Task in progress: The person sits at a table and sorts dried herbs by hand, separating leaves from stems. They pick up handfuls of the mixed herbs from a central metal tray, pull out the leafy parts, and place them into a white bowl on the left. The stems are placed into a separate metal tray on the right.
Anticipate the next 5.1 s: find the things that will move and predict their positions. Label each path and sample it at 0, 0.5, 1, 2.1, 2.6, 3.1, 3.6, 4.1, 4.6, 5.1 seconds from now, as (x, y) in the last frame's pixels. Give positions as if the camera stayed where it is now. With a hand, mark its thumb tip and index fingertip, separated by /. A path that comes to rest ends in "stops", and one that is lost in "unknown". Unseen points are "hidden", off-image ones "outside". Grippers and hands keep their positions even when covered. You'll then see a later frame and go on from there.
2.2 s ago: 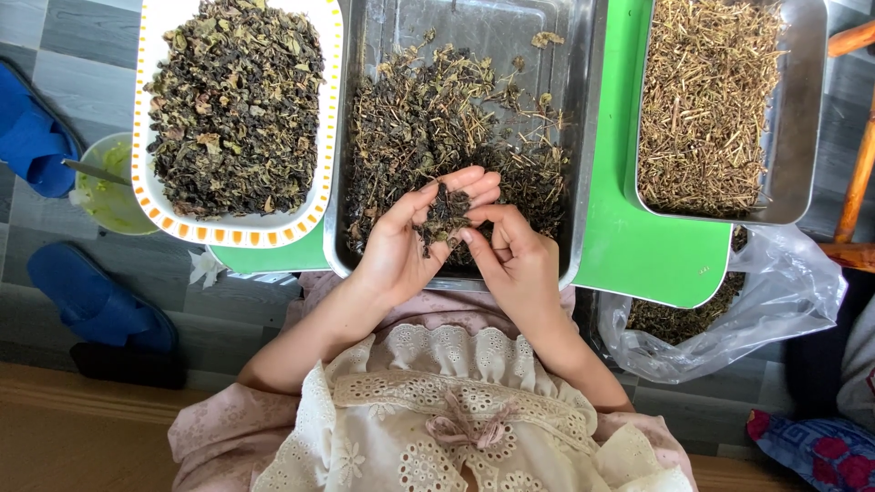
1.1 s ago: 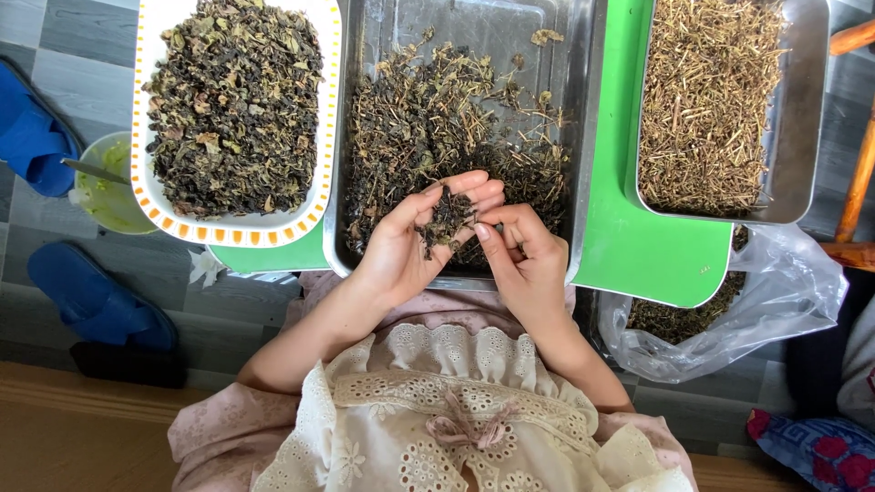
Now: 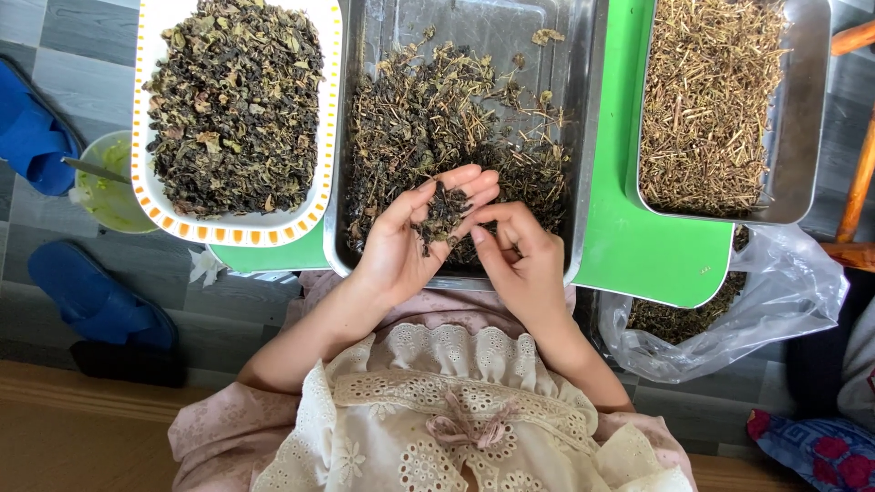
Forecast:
right hand: (477, 229)/(473, 216) (459, 232)/(452, 212) (463, 230)/(459, 229) (554, 218)/(547, 229) (502, 236)/(529, 242) (458, 249)/(456, 245) (454, 255)/(439, 246) (459, 256)/(442, 253) (470, 234)/(462, 224) (465, 241)/(451, 229)

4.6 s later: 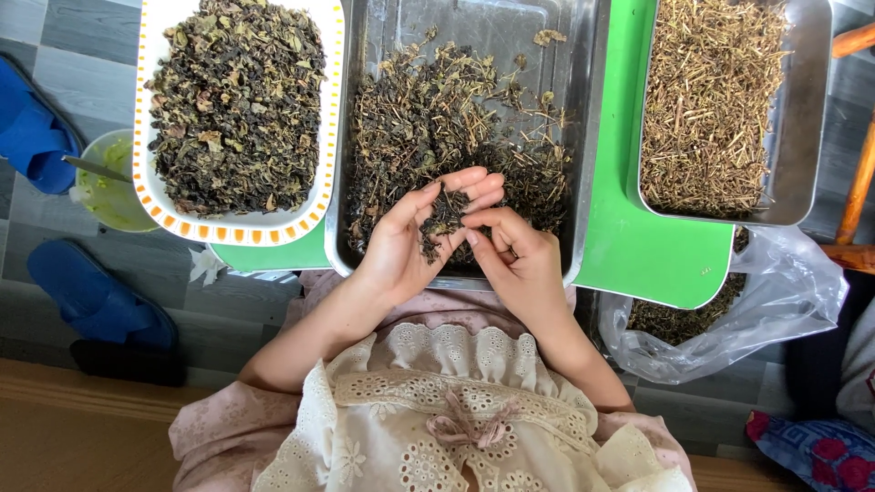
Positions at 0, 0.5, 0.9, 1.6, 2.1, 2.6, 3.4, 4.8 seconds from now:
left hand: (436, 188)/(480, 170) (434, 190)/(482, 172) (435, 190)/(481, 171) (437, 191)/(482, 173) (438, 191)/(485, 173) (437, 191)/(486, 173) (450, 198)/(504, 181) (435, 189)/(482, 169)
right hand: (472, 234)/(465, 224) (467, 241)/(454, 229) (465, 239)/(454, 229) (464, 237)/(459, 230) (461, 235)/(452, 232) (463, 234)/(459, 227) (461, 244)/(463, 201) (585, 224)/(557, 257)

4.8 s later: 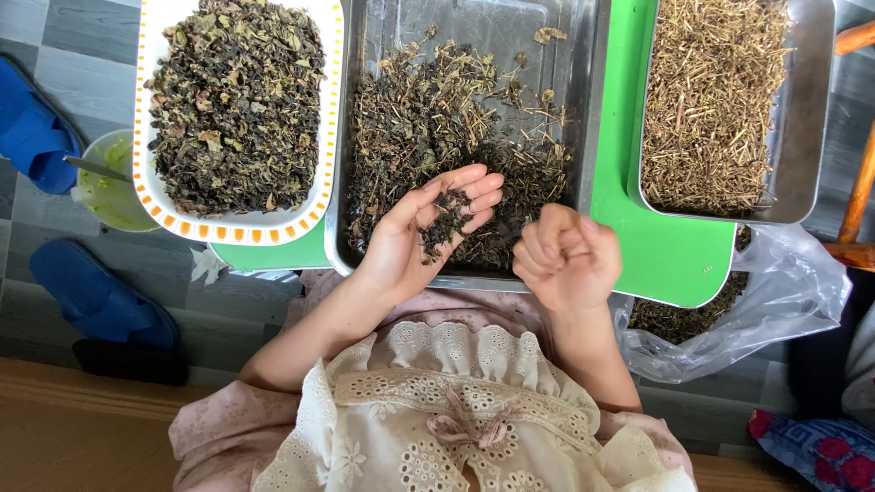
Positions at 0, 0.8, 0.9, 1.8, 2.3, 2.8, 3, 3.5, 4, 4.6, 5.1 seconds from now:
handful of dark dried herbs: (446, 223) (443, 219) (444, 220) (434, 227) (436, 232) (435, 231) (435, 233) (435, 234) (427, 234) hidden hidden
left hand: (435, 187)/(482, 168) (441, 185)/(479, 164) (437, 181)/(479, 161) (425, 179)/(473, 156) (435, 183)/(480, 161) (435, 190)/(471, 162) (443, 181)/(478, 160) (442, 181)/(474, 162) (435, 181)/(465, 147) (441, 185)/(459, 115) (492, 217)/(498, 213)
right hand: (586, 222)/(558, 255) outside/(811, 129) outside/(845, 99) (444, 216)/(440, 201) (442, 210)/(447, 209) (447, 211)/(454, 211) (450, 207)/(450, 209) (450, 202)/(454, 210) (432, 211)/(439, 209) (509, 196)/(519, 195) (498, 200)/(497, 192)

